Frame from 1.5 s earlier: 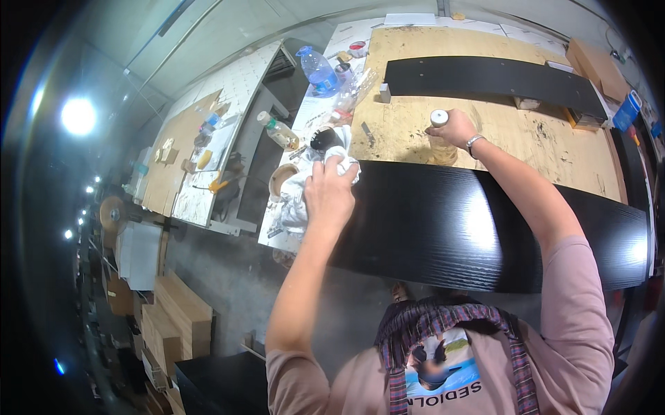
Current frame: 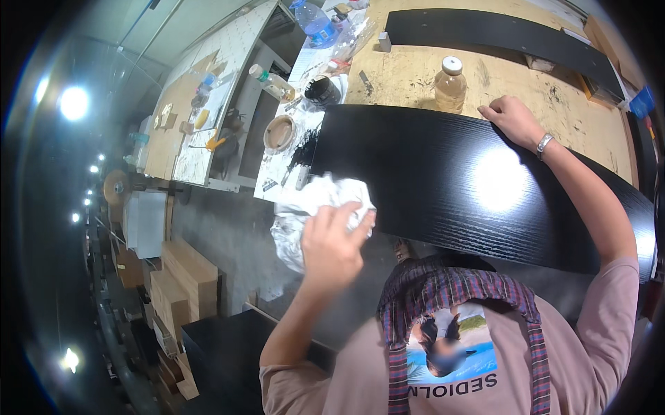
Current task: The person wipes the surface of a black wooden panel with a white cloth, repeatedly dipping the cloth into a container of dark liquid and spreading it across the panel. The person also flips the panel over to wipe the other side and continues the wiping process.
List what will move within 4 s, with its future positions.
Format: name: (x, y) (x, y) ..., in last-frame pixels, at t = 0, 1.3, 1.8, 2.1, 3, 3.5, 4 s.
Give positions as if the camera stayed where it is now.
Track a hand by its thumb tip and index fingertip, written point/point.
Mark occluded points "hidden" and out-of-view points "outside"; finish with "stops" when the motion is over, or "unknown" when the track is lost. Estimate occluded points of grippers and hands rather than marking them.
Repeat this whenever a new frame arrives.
stained white cloth: (317, 213) (402, 156) (465, 157) (483, 167) (531, 237) (529, 135) (392, 144)
left hand: (342, 232)/(367, 213) (437, 217)/(462, 184) (462, 237)/(505, 220) (466, 253)/(514, 245) (509, 264)/(530, 301) (523, 170)/(554, 193) (392, 166)/(419, 148)
right hand: (481, 108)/(497, 124) (487, 111)/(495, 116) (570, 266)/(578, 262) (545, 322)/(551, 324) (401, 276)/(409, 267) (408, 288)/(411, 275) (509, 322)/(513, 309)

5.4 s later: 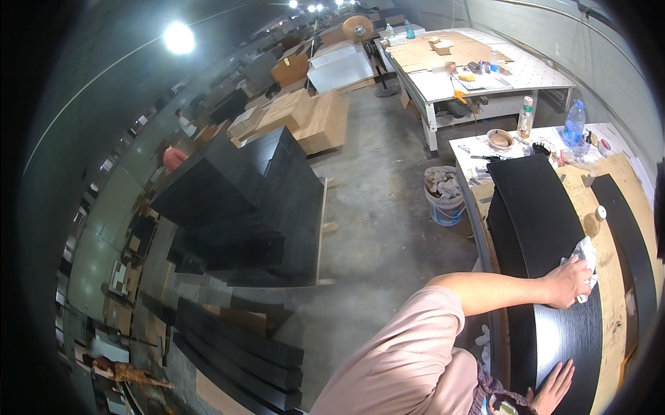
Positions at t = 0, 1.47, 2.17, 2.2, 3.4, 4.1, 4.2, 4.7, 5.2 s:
stained white cloth: (583, 265) (581, 267) (582, 328) (582, 328) hidden hidden hidden hidden hidden
left hand: (575, 298)/(580, 296) (573, 298)/(579, 297) (584, 333)/(600, 322) (584, 336)/(598, 325) unknown
right hand: (529, 383)/(562, 359) (529, 392)/(551, 370) (520, 392)/(546, 370) (520, 395)/(546, 374) (527, 381)/(550, 371) (532, 383)/(550, 375) (533, 384)/(550, 377) (532, 376)/(551, 368) (535, 373)/(555, 368)

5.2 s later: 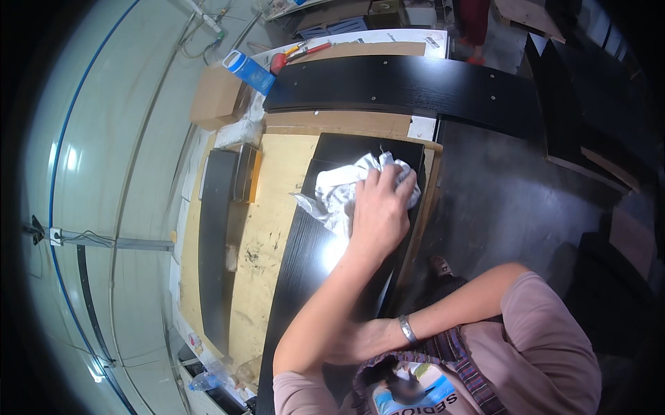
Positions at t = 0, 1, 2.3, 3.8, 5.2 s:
stained white cloth: (351, 190) (271, 192) (295, 353) (346, 408) (362, 396)
black wooden panel: (327, 285) (327, 285) (327, 285) (276, 298) (307, 263)
left hand: (391, 202)/(414, 176) (281, 188)/(289, 168) (279, 347)/(278, 337) (324, 403)/(327, 390) (356, 396)/(359, 371)
right hand: (344, 355)/(322, 351) (344, 360)/(321, 355) (367, 335)/(343, 338) (343, 288)/(367, 260) (438, 261)/(472, 257)

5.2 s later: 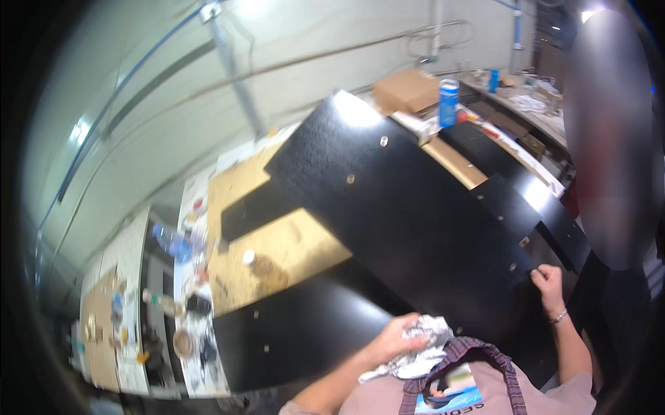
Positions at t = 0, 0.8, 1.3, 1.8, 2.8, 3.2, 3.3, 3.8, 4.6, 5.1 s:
stained white cloth: (419, 350) (383, 381) (381, 381) (357, 389) outside (183, 370) (208, 367) (311, 308) stops
black wooden panel: (426, 233) (326, 312) (334, 314) (346, 304) (369, 316) (237, 358) (237, 358) (303, 348) stops
left hand: (428, 340)/(431, 325) (373, 371)/(381, 357) (370, 368)/(377, 356) (318, 374)/(335, 369) (263, 411)/(265, 405) (183, 376)/(178, 359) (220, 398)/(200, 354) (215, 349)/(216, 346) (221, 347)/(223, 348) (221, 346)/(222, 348)
right hand: (532, 272)/(546, 282) (414, 212)/(432, 204) (404, 228)/(420, 221) (404, 231)/(420, 222) (365, 222)/(382, 222) (218, 365)/(231, 337) (210, 375)/(217, 341) (324, 314)/(304, 304) stops

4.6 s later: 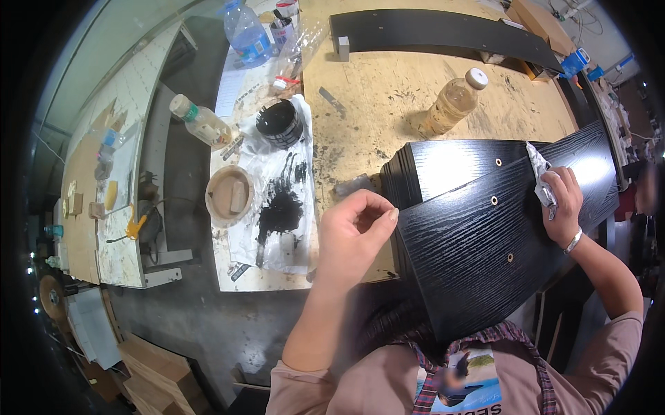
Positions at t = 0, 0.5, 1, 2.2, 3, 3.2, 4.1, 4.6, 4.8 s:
thin metal scraper blade with black filler: (261, 250) (261, 250) (261, 250) (261, 242) (247, 241) (239, 240) (360, 233) stops
left hand: (394, 211)/(391, 213) (394, 210)/(390, 212) (392, 214)/(390, 210) (251, 234)/(255, 235) (243, 257)/(245, 258) (234, 257)/(238, 255) (328, 251)/(327, 237) stops

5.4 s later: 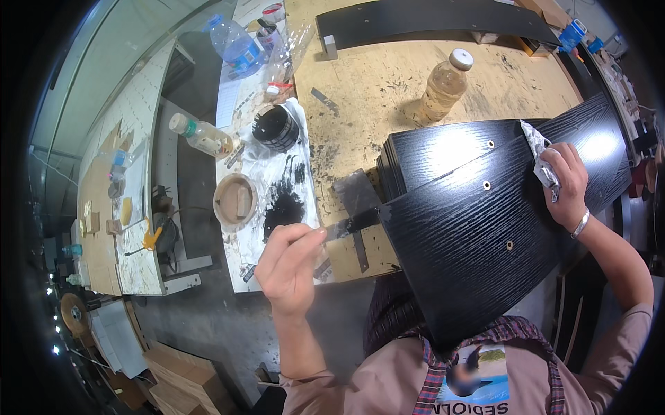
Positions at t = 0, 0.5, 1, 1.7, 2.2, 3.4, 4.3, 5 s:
stained white cloth: (541, 161) (542, 161) (542, 161) (537, 156) (504, 163) (551, 176) (482, 278) (457, 252)
black wooden panel: (513, 213) (514, 213) (516, 209) (517, 212) (551, 183) stops
white-capped bottle of amber liquid: (445, 87) (445, 87) (445, 87) (445, 87) (445, 87) hidden (420, 84) (470, 99)
thin metal scraper blade with black filler: (351, 225) (351, 224) (261, 229) (272, 246) (279, 251) stops
left hand: (320, 243)/(318, 229) (315, 242)/(317, 229) (256, 241)/(253, 234) (263, 248)/(259, 239) (485, 198)/(475, 195) (546, 239)/(538, 213) (483, 269)/(468, 248) (446, 219)/(424, 181)
right hand: (548, 173)/(546, 156) (548, 173)/(546, 155) (549, 172)/(546, 156) (542, 167)/(542, 150) (527, 100)/(499, 122) (539, 101)/(529, 95) (412, 78)/(409, 67) (463, 138)/(462, 123)

